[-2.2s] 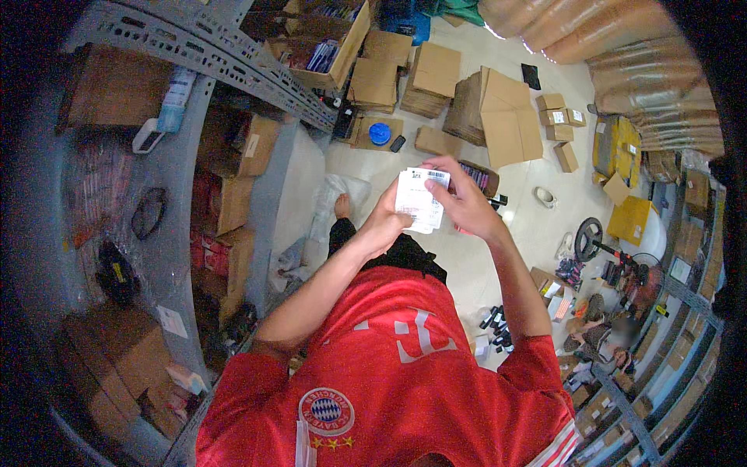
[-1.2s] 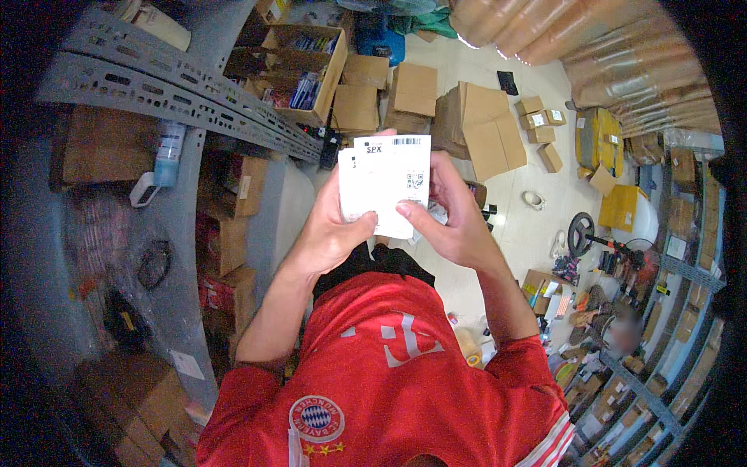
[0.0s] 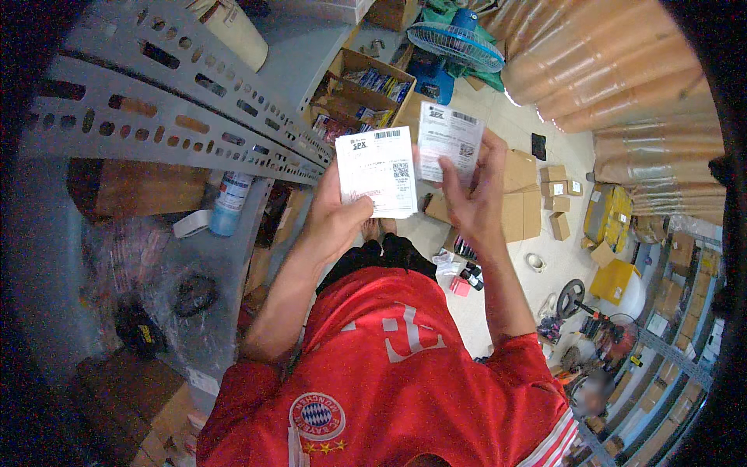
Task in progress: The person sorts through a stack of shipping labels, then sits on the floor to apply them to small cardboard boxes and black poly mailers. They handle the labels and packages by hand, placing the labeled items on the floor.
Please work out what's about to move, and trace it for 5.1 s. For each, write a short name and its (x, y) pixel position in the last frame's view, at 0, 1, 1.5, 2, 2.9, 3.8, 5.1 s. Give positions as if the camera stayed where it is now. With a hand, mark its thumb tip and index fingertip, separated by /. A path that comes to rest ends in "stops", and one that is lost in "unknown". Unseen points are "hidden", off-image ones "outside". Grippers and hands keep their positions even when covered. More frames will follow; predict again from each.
stack of white shipping labels: (376, 174) (335, 227) (346, 254) (340, 240) (355, 185) (334, 224) (396, 283)
single white shipping label: (449, 145) (324, 212) hidden hidden hidden hidden hidden
bunch of yellow and blue blister packs: hidden hidden hidden hidden (392, 157) (319, 115) hidden
left hand: (376, 205)/(375, 135) (331, 219)/(340, 209) (346, 247)/(339, 233) (338, 229)/(340, 217) (369, 178)/(370, 172) (335, 211)/(335, 202) (387, 296)/(416, 267)
right hand: (446, 161)/(463, 132) (346, 183)/(348, 183) (274, 129)/(271, 110) (298, 126)/(304, 98) (395, 153)/(403, 148) (321, 111)/(323, 102) (426, 322)/(431, 325)

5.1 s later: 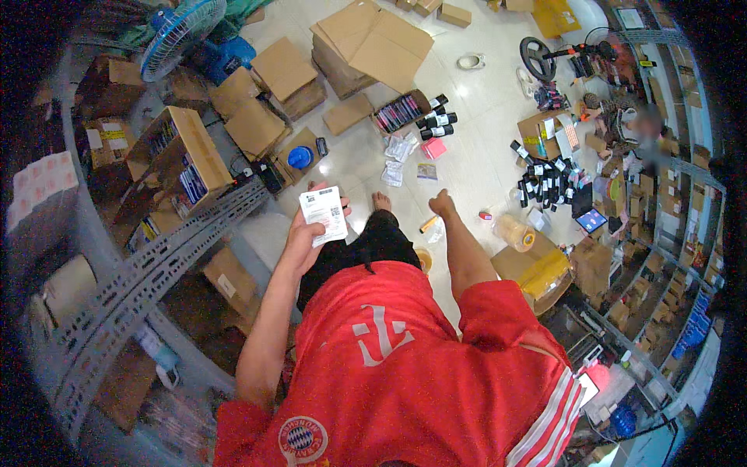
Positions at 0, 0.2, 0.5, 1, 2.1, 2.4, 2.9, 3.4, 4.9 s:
stack of white shipping labels: (323, 215) (364, 217) (429, 242) (461, 280) (323, 372) (313, 396) (309, 397) (303, 396) (367, 376)
single yellow and blue blister pack: (427, 172) (438, 187) stops
single white shipping label: hidden hidden hidden (471, 270) (355, 326) (336, 360) (327, 374) (322, 346) (299, 443)
left hand: (326, 232)/(328, 184) (367, 244)/(363, 182) (432, 269)/(430, 196) (468, 303)/(467, 239) (341, 383)/(296, 346) (329, 402)/(283, 377) (325, 411)/(274, 387) (321, 405)/(270, 381) (351, 386)/(346, 371)
right hand: (432, 198)/(441, 195) (417, 202)/(419, 200) (462, 206)/(452, 199) (484, 272)/(486, 254) (365, 330)/(363, 316) (343, 362)/(337, 350) (327, 376)/(323, 372) (328, 354)/(319, 339) (324, 434)/(304, 454)

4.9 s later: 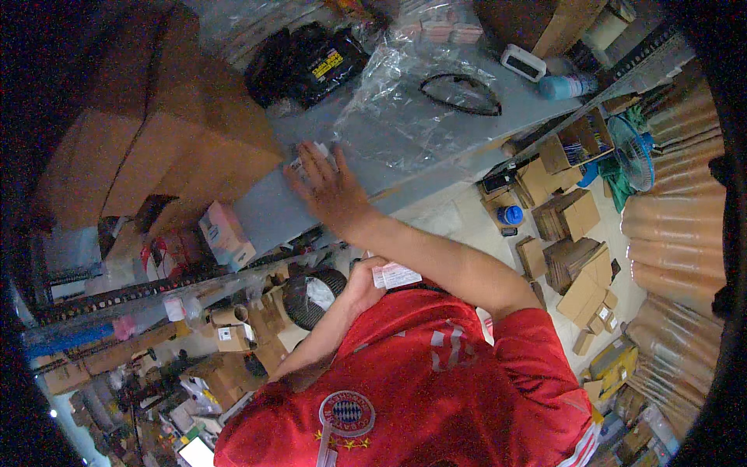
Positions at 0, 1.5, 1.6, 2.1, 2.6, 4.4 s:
stack of white shipping labels: (396, 276) (517, 355) (523, 372) (524, 437) (540, 443) (706, 328)
shiny beige curtain: (665, 263) (665, 263) (665, 263) (665, 263) (665, 263) (701, 289)
left hand: (384, 254)/(399, 250) (533, 347)/(528, 352) (537, 365)/(531, 371) (535, 431)/(530, 432) (550, 439)/(546, 437) (706, 329)/(706, 332)
right hand: (315, 204)/(291, 164) (513, 362)/(529, 360) (518, 379)/(534, 379) (522, 442)/(533, 440) (536, 448)/(548, 444) (701, 305)/(702, 313)

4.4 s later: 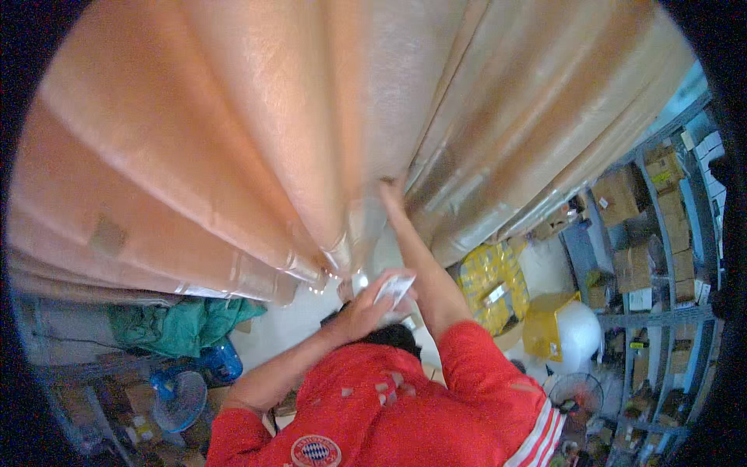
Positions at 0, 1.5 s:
stack of white shipping labels: (394, 292) (140, 145)
shiny beige curtain: (362, 146) (198, 193)
left hand: (396, 297)/(411, 274) (141, 134)/(128, 142)
right hand: (379, 179)/(402, 163) (366, 142)/(365, 145)

